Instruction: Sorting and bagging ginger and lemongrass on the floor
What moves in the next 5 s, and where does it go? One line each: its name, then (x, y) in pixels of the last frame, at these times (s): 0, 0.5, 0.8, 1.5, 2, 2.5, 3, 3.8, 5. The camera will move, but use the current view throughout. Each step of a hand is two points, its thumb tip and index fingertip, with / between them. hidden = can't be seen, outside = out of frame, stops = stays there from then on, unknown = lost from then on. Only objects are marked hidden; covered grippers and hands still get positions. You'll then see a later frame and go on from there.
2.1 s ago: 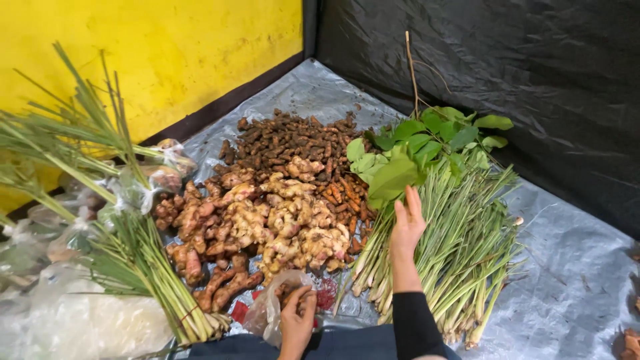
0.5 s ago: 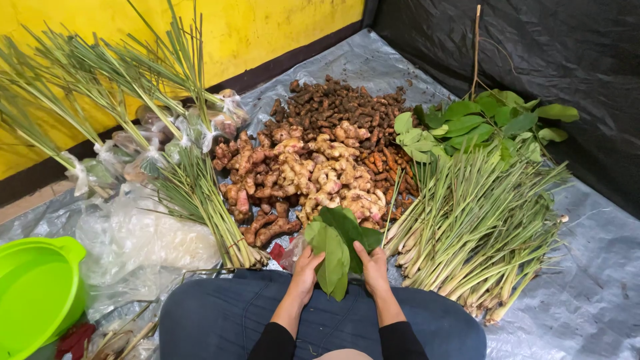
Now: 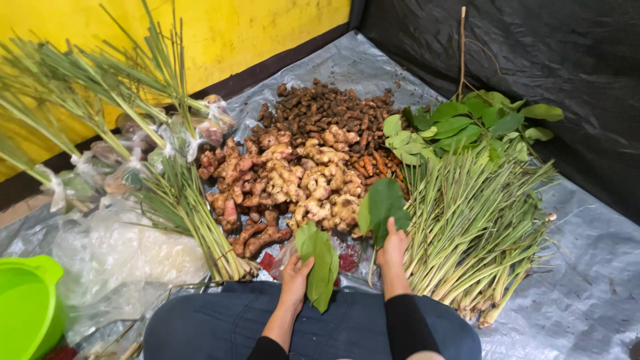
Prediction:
light green leaves: (319, 262) (316, 260) (318, 263) (321, 276) (327, 268) (326, 252) (292, 257) (304, 271) (291, 270)
dark green leaf sprig: (385, 207) (417, 165) (417, 172) stops
clear plastic bag of ginger: (335, 255) (335, 255) (335, 255) (335, 255) (335, 255) (310, 271) (300, 270) (307, 271) (293, 277)
small bunch of lemongrass: hidden hidden hidden hidden hidden hidden hidden (217, 244) (305, 189)
single lemongrass stalk: (375, 250) (383, 227) stops
left hand: (312, 259)/(310, 252) (310, 255)/(308, 248) (312, 258)/(308, 255) (303, 268)/(300, 258) (308, 270)/(315, 268) (288, 263)/(285, 260) (278, 258)/(278, 257) (258, 267)/(260, 252) (274, 266)/(282, 275)
right hand: (392, 218)/(390, 222) (424, 177)/(435, 187) (332, 241)/(344, 220) (328, 276)/(326, 263) (336, 269)/(333, 255) (334, 252)/(338, 244) (299, 260)/(290, 249) (227, 257)/(236, 247) (294, 261)/(295, 255)

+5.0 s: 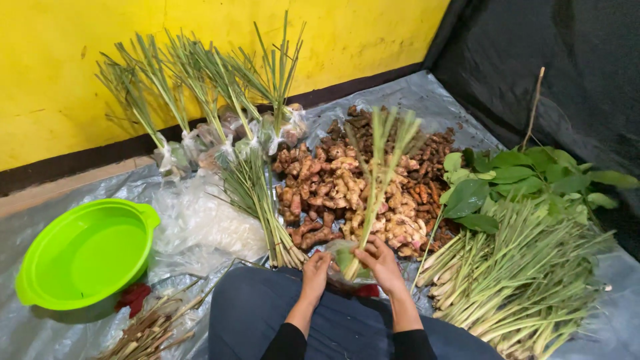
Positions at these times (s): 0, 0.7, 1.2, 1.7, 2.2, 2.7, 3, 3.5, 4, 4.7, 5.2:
light green leaves: (344, 260) (353, 262) (353, 271) (356, 266) (357, 275) hidden hidden hidden hidden hidden hidden
clear plastic bag of ginger: (345, 266) (354, 266) (352, 271) (359, 267) (358, 280) (359, 282) (363, 281) (370, 285) (362, 288) (369, 295) (366, 294)
small bunch of lemongrass: (378, 190) (322, 228) (311, 232) (337, 220) (357, 215) (382, 214) (380, 218) (385, 229) (379, 232) (390, 253) (394, 270)
left hand: (328, 254)/(333, 263) (343, 267)/(343, 257) (337, 257)/(341, 263) (348, 250)/(340, 260) (354, 260)/(351, 256) (363, 262)/(361, 257) (365, 267)/(365, 252) (363, 274)/(366, 257) (355, 275)/(364, 256) (370, 293)/(359, 290) (367, 294)/(359, 295)
right hand: (356, 249)/(356, 244) (340, 277)/(336, 279) (376, 283)/(383, 260) (381, 259)/(379, 252) (367, 258)/(369, 251) (361, 263)/(363, 257) (363, 269)/(365, 271) (365, 266)/(368, 272) (362, 278)/(364, 285) (370, 290)/(373, 291) (368, 295)/(362, 297)

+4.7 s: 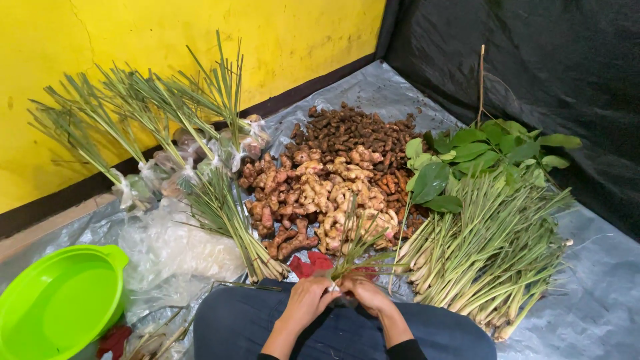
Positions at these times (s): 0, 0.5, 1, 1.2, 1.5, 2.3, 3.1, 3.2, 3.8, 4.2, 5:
clear plastic bag of ginger: (342, 295) (339, 294) (342, 291) (339, 288) (340, 284) (336, 278) (328, 283) (324, 282) (261, 245) (194, 228) (148, 190)
small bunch of lemongrass: (355, 252) (361, 267) (363, 263) (365, 259) (376, 268) (382, 263) (350, 222) (336, 222) (239, 170) (137, 163) (109, 134)
left hand: (341, 294)/(330, 294) (338, 296)/(331, 298) (334, 297)/(328, 303) (328, 297)/(321, 306) (324, 299)/(316, 306) (323, 274)/(325, 278) (336, 293)/(328, 249) (329, 295)/(322, 251) (276, 255)/(252, 237) (202, 229)/(173, 246) (167, 196)/(138, 201)
right hand: (342, 290)/(345, 291) (339, 296)/(334, 299) (340, 286)/(336, 286) (343, 281)/(340, 282) (371, 285)/(371, 286) (331, 289)/(337, 262) (324, 274)/(325, 264) (319, 275)/(318, 260) (274, 231)/(265, 214) (250, 251)/(247, 242) (213, 225)/(209, 220)

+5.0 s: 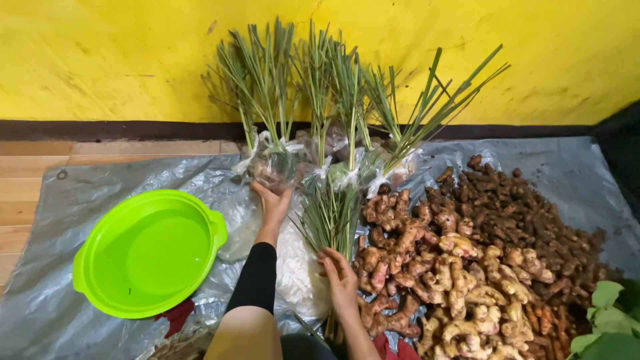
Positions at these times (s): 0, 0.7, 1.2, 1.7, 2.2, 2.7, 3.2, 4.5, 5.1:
clear plastic bag of ginger: (273, 170) (271, 183) (268, 189) stops
left hand: (289, 188)/(259, 177) (296, 225)/(268, 196) (374, 319)/(369, 304) (349, 317)/(352, 311) (355, 325)/(357, 319) (358, 329)/(357, 321) outside outside outside
right hand: (325, 262)/(323, 251) (352, 281)/(349, 269) outside outside outside outside outside outside outside

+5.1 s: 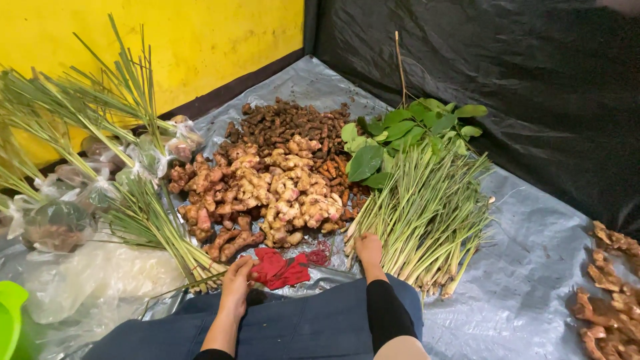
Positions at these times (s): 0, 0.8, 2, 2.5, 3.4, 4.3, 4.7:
empty clear plastic bag: hidden hidden (105, 272) (118, 269) (101, 274) (124, 275) (166, 258)
left hand: (250, 261)/(252, 256) (205, 232)/(198, 232) (123, 271)/(118, 269) (92, 263)/(97, 259) (103, 242)/(93, 242) (95, 232)/(78, 233) (101, 224)/(88, 227)
right hand: (357, 236)/(359, 242) (327, 235)/(329, 242) (311, 253)/(312, 258) (289, 248)/(290, 251) (102, 273)/(104, 254) (128, 260)/(121, 259) (210, 230)/(201, 232)

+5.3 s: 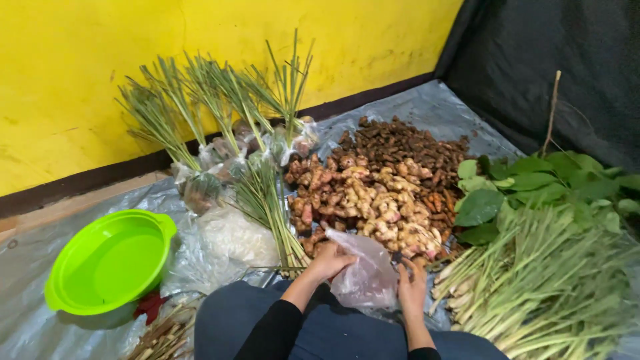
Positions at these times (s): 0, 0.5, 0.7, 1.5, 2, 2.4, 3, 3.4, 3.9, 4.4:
empty clear plastic bag: (362, 270) (377, 279) (384, 281) (389, 284) (372, 277) (378, 288) (378, 290) (370, 288) (378, 282) (369, 290)
left hand: (358, 258)/(354, 256) (371, 281)/(367, 263) (372, 279)/(365, 250) (384, 302)/(382, 291) (348, 244)/(344, 244) (352, 273)/(349, 273) (370, 280)/(358, 272) (351, 286)/(359, 267) (346, 279)/(347, 280) (352, 288)/(345, 274)
right hand: (401, 266)/(403, 259) (387, 288)/(385, 282) (398, 286)/(392, 281) (410, 282)/(411, 279) (411, 282)/(399, 266) (407, 290)/(418, 275) (389, 303)/(390, 277) (377, 270)/(379, 268) (350, 259)/(348, 238) (346, 260)/(347, 241)

